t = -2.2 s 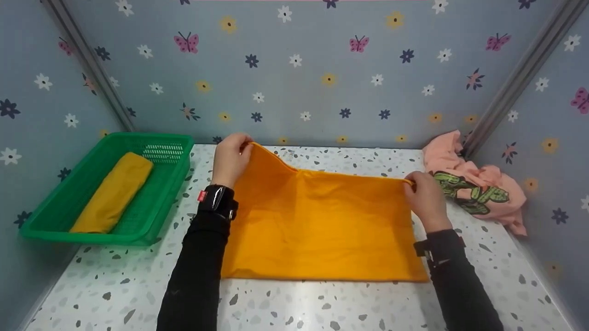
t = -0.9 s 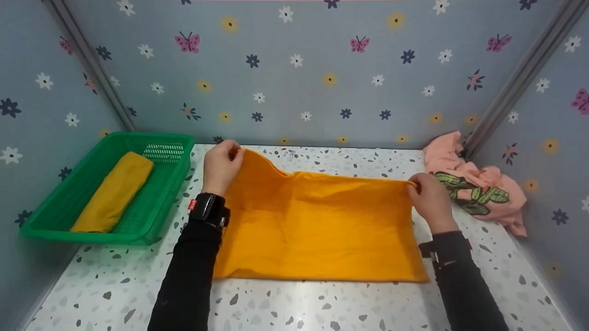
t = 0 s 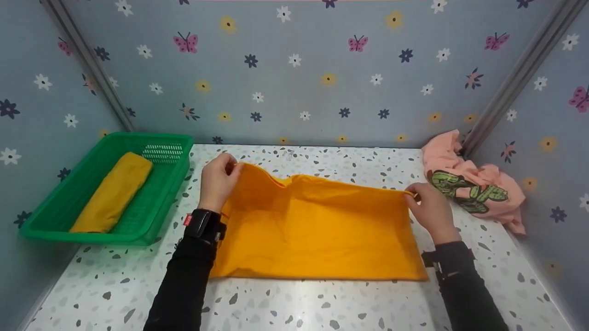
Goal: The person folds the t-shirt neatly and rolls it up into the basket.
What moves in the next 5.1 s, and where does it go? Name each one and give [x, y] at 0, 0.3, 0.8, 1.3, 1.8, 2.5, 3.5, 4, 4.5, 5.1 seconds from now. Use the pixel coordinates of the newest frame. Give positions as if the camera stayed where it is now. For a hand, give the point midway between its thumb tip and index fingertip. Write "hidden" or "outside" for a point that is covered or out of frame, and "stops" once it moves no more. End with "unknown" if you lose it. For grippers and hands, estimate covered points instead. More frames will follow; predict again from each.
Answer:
left hand: [234, 161] [236, 166] [234, 176] [232, 193] [224, 210] [221, 228] [220, 254] [218, 260] [219, 261] [222, 256]
right hand: [399, 190] [397, 194] [397, 200] [397, 209] [400, 215] [400, 221] [400, 226] [398, 231] [396, 233] [397, 237]

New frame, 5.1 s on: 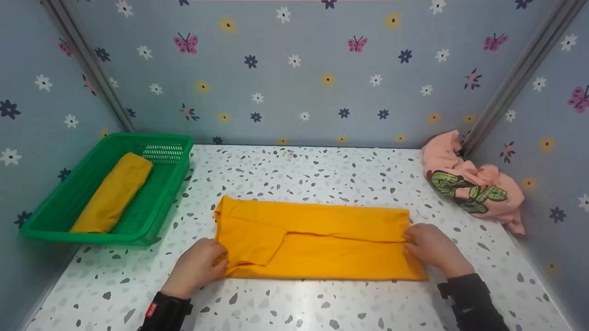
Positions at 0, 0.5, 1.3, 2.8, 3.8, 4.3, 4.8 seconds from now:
orange-yellow t-shirt: [316, 240] [315, 240] [315, 240] [314, 220] [314, 205] [314, 198] [314, 195]
left hand: [222, 256] [246, 257] [246, 259] [252, 231] [256, 213] [256, 206] [257, 202]
right hand: [397, 237] [388, 253] [388, 267] [385, 244] [381, 224] [379, 217] [379, 215]

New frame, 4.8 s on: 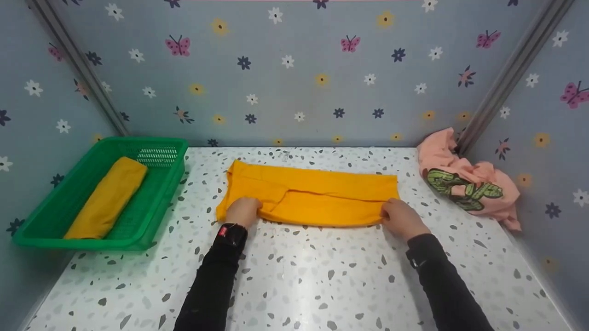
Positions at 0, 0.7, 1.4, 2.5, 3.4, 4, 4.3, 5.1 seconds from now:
left hand: [253, 204] [266, 219] [281, 228] [271, 213] [269, 210] [289, 217] [307, 225] [318, 233]
right hand: [375, 215] [375, 216] [379, 204] [378, 214] [375, 220] [372, 198] [375, 190] [377, 201]

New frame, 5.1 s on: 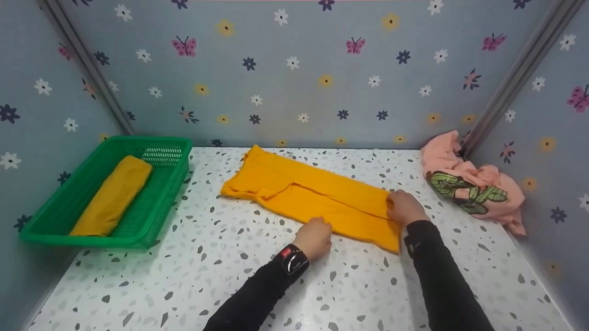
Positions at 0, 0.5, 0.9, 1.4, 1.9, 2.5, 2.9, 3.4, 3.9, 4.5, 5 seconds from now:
left hand: [321, 234] [315, 229] [309, 222] [302, 212] [298, 206] [298, 205] [298, 212] [321, 228] [328, 249] [326, 250] [317, 241]
right hand: [381, 203] [380, 207] [376, 214] [366, 225] [360, 232] [356, 234] [355, 232] [348, 208] [340, 196] [337, 201] [340, 203]

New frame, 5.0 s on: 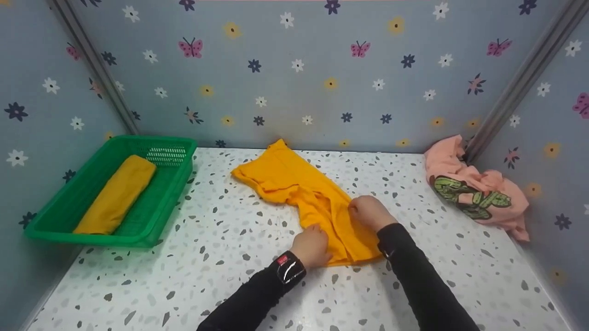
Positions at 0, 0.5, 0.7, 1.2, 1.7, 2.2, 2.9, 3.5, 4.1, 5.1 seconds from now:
left hand: [320, 243] [308, 232] [307, 231] [307, 222] [306, 219] [307, 216] [313, 216] [307, 216] [296, 225] [291, 219]
right hand: [343, 206] [346, 212] [346, 216] [343, 229] [335, 238] [326, 241] [319, 244] [322, 246] [327, 237] [328, 221]

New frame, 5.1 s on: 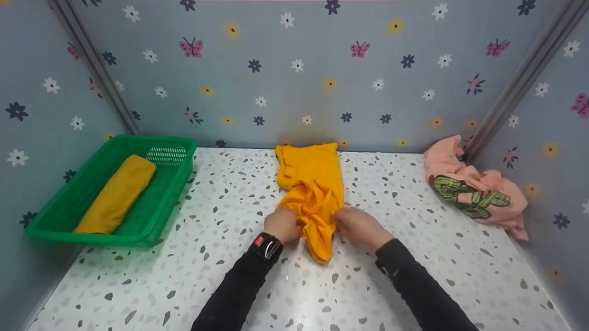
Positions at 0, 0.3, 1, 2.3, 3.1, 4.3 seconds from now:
left hand: [291, 219] [291, 217] [282, 232] [277, 228] [277, 233] [273, 235]
right hand: [328, 221] [328, 229] [320, 255] [323, 249] [337, 234] [339, 238]

